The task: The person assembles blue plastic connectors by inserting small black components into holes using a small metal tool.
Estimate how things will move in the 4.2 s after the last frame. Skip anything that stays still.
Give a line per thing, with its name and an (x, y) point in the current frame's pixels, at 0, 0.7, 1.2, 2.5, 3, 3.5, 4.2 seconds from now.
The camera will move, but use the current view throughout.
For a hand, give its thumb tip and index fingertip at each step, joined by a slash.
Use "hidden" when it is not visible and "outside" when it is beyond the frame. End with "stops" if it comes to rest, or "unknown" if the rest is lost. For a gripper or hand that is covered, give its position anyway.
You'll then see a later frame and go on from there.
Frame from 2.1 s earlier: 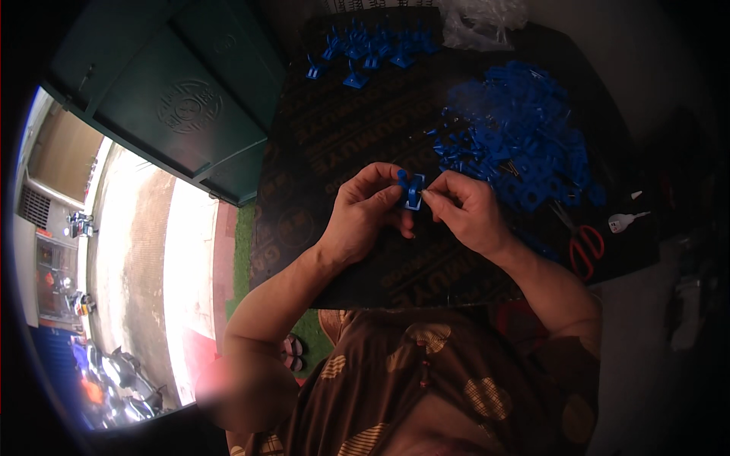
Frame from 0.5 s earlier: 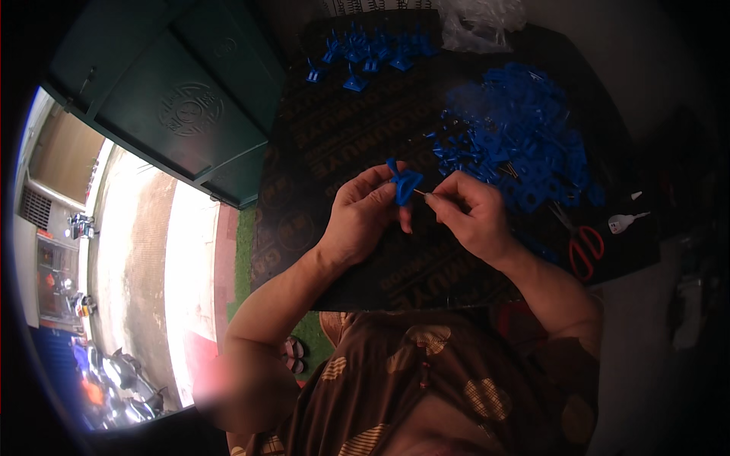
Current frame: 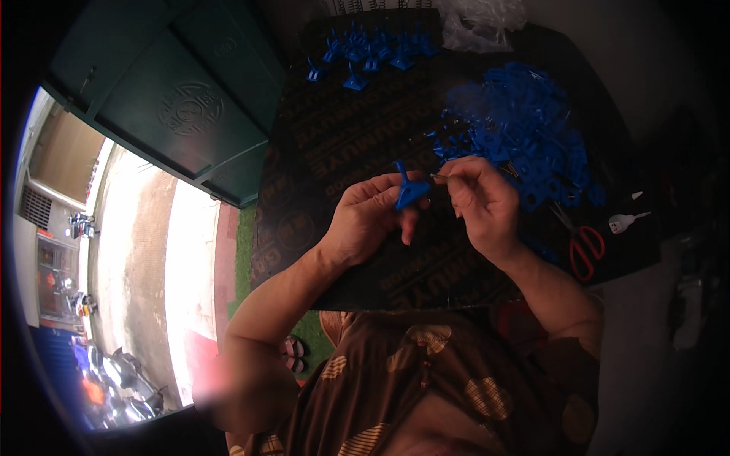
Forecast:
blue plastic connector: (409, 190) (438, 236) (438, 237) (416, 179) (416, 178) (433, 201) (450, 237)
small metal pin: (437, 177) (425, 184) (425, 185) (437, 176) (441, 177) (455, 170) (441, 183)
left hand: (397, 186)/(419, 177) (426, 224)/(441, 227) (428, 221)/(431, 223) (406, 190)/(406, 180) (401, 188)/(398, 179) (413, 206)/(414, 195) (436, 238)/(437, 226)
right hand: (453, 182)/(449, 179) (436, 186)/(436, 185) (438, 188)/(437, 186) (448, 177)/(437, 176) (453, 176)/(451, 173) (469, 168)/(464, 165) (455, 178)/(450, 177)

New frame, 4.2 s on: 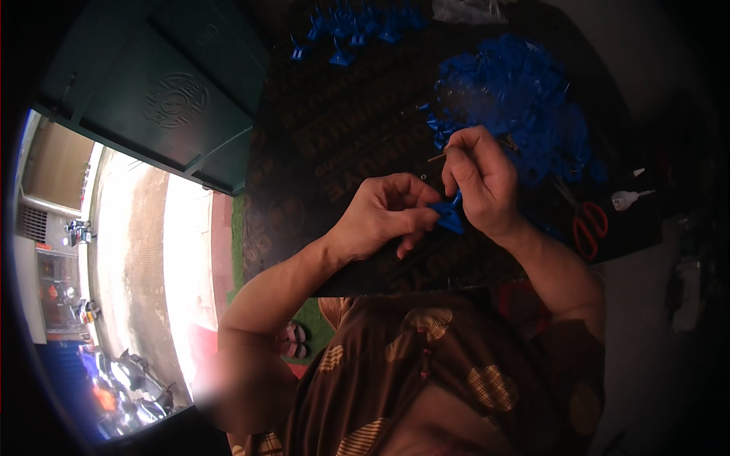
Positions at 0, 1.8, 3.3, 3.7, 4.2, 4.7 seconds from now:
blue plastic connector: (449, 215) (451, 219) (418, 166) (422, 173) (422, 169) (415, 159)
small metal pin: (437, 157) (437, 153) (452, 143) (449, 162) (452, 159) (449, 153)
left hand: (434, 217)/(434, 203) (439, 222)/(439, 207) (402, 171)/(403, 162) (404, 177)/(405, 168) (403, 174)/(404, 166) (396, 166)/(397, 155)
right hand: (452, 152)/(446, 151) (451, 149)/(446, 151) (467, 138)/(458, 136) (464, 149)/(449, 148) (468, 147)/(454, 146) (462, 149)/(461, 146)

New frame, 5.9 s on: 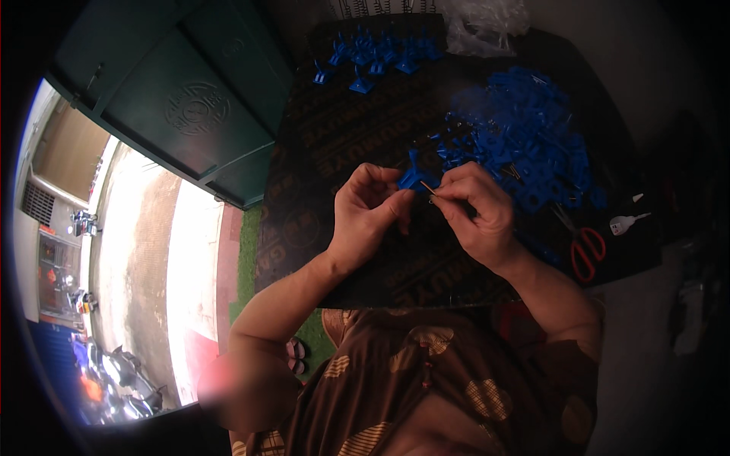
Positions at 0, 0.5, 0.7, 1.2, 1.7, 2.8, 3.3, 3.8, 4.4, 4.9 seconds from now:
left hand: (409, 196)/(398, 179) (413, 200)/(396, 178) (411, 200)/(395, 180) (404, 191)/(403, 182) (407, 191)/(405, 182) (402, 191)/(401, 177) (402, 201)/(402, 185) (400, 197)/(399, 182) (397, 194)/(397, 185) (407, 178)/(408, 170)
right hand: (438, 196)/(445, 196) (437, 197)/(446, 196) (438, 194)/(445, 194) (434, 190)/(439, 188) (433, 184)/(432, 188) (428, 186)/(433, 186) (429, 194)/(433, 193) (423, 192)/(428, 194) (421, 193)/(424, 194) (429, 177)/(435, 179)

